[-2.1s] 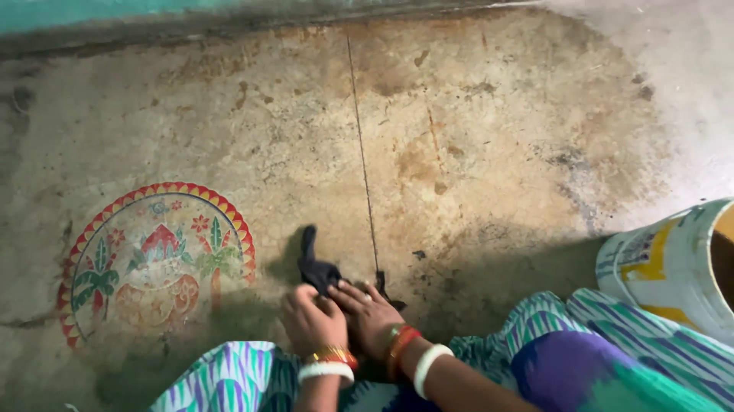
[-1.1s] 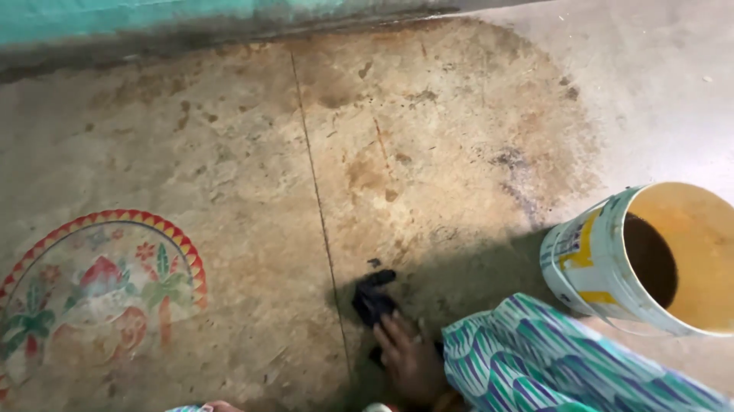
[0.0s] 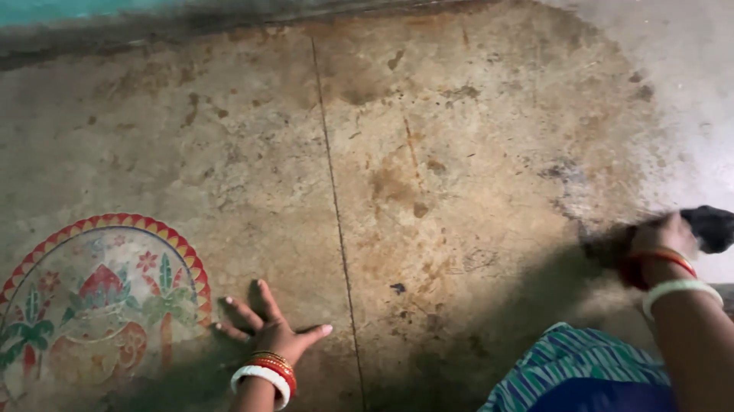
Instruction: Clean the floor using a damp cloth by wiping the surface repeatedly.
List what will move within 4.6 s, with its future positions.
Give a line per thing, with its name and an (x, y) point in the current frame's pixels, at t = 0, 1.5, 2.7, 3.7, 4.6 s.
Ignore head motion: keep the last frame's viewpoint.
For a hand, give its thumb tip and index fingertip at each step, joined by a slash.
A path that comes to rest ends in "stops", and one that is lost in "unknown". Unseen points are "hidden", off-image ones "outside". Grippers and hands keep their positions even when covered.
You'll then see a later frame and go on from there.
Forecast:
black cloth: (694, 231) (475, 249) (518, 152) (640, 224) (451, 268)
right hand: (648, 216)/(673, 196) (456, 307)/(454, 270) (503, 178)/(509, 163) (609, 266)/(631, 239) (478, 324)/(471, 291)

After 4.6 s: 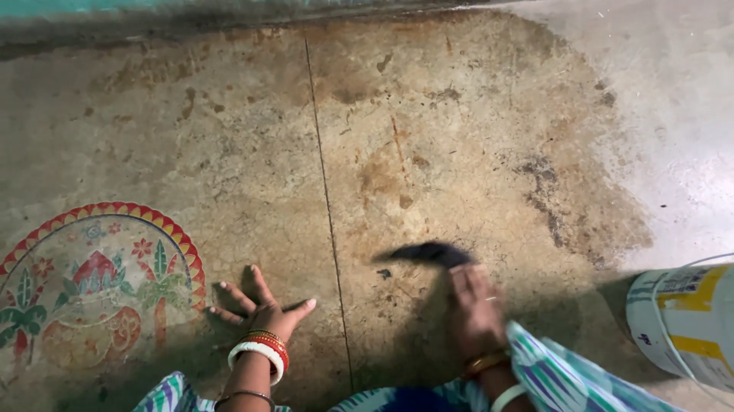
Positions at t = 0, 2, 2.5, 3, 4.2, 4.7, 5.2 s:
black cloth: (436, 255) (363, 198) (445, 136) (501, 144) (421, 131) (312, 247) (540, 175)
right hand: (460, 306)/(454, 276) (356, 252)/(351, 217) (457, 177)/(459, 150) (491, 165)/(488, 166) (425, 182)/(412, 149) (358, 284)/(339, 258) (524, 212)/(537, 191)

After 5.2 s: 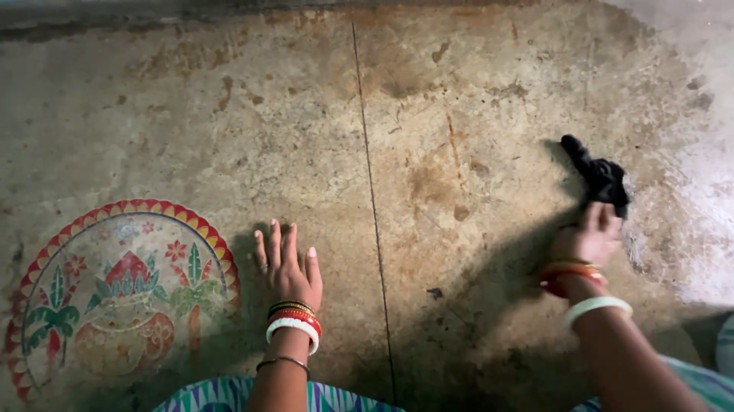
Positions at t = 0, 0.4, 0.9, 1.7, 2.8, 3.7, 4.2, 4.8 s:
black cloth: (601, 181) (390, 210) (382, 220) (356, 202) (401, 254) (404, 371) (441, 128) (435, 271)
left hand: (312, 250)/(293, 224) (308, 251)/(293, 224) (308, 251)/(292, 223) (308, 251)/(293, 226) (322, 278)/(307, 240) (377, 320)/(363, 284) (338, 193)/(319, 165) (341, 181)/(324, 152)
right hand: (577, 222)/(595, 199) (405, 267)/(390, 232) (413, 211)/(392, 202) (369, 235)/(342, 213) (391, 318)/(387, 276) outside/(392, 392) (450, 182)/(439, 154) (457, 341)/(443, 305)

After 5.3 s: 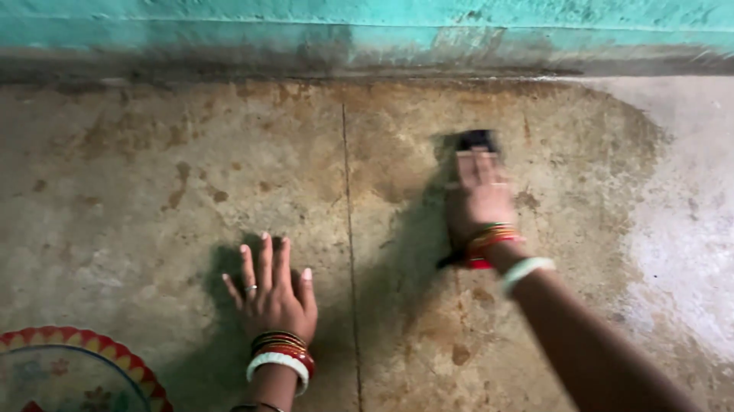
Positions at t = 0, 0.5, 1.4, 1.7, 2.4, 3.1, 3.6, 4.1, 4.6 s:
black cloth: (476, 149) (425, 233) (395, 227) (382, 124) (314, 172) (383, 167) (488, 98) (336, 134) (535, 156)
right hand: (453, 192)/(465, 151) (401, 280)/(411, 240) (380, 279)/(384, 235) (377, 166)/(373, 129) (306, 227)/(296, 175) (355, 214)/(376, 172) (466, 130)/(480, 99) (341, 184)/(330, 145) (500, 195)/(522, 160)

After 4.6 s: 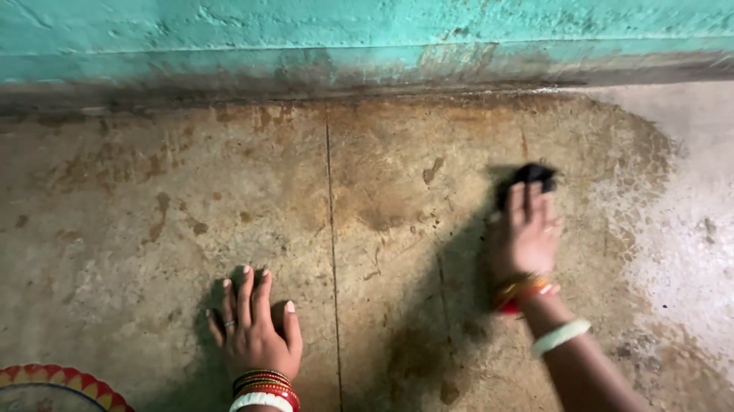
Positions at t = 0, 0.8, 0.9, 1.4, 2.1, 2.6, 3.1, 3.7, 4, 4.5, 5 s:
black cloth: (531, 181) (549, 196) (492, 215) (535, 156) (511, 161) (524, 204) (592, 190) (607, 127) (573, 179) (579, 96) (538, 176)
left hand: (288, 306)/(264, 272) (282, 305)/(258, 272) (282, 306)/(257, 273) (279, 308)/(256, 276) (279, 308)/(255, 276) (278, 309)/(255, 276) (277, 306)/(252, 274) (280, 306)/(255, 275) (279, 306)/(253, 274) (276, 307)/(253, 281) (277, 312)/(251, 282)
right hand: (495, 221)/(517, 185) (514, 232)/(538, 200) (456, 263)/(481, 222) (507, 196)/(524, 160) (503, 207)/(500, 170) (498, 250)/(510, 207) (566, 226)/(580, 192) (588, 160)/(594, 130) (543, 218)/(556, 181) (568, 133)/(568, 96) (516, 222)/(520, 186)

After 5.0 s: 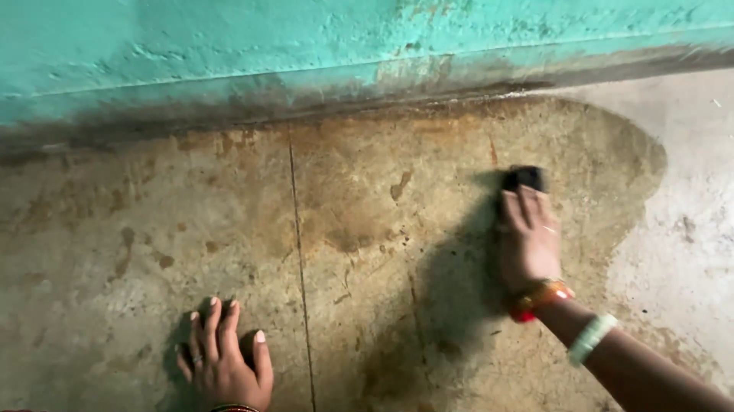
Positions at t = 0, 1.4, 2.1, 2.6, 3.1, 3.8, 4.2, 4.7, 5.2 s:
black cloth: (524, 183) (610, 219) (650, 247) (636, 196) (565, 292) (589, 343) (641, 253) (476, 259) (564, 208)
left hand: (258, 336)/(231, 306) (254, 333)/(227, 304) (257, 331)/(230, 299) (258, 334)/(233, 302) (252, 333)/(228, 301) (390, 380)/(295, 299) (385, 389)/(297, 303) (385, 384)/(298, 301) (385, 378)/(299, 295)
right hand: (504, 230)/(507, 193) (622, 270)/(599, 239) (638, 312)/(627, 279) (625, 243)/(624, 205) (579, 345)/(558, 302) (591, 401)/(584, 352) (631, 299)/(630, 262) (491, 302)/(465, 266) (550, 259)/(552, 218)

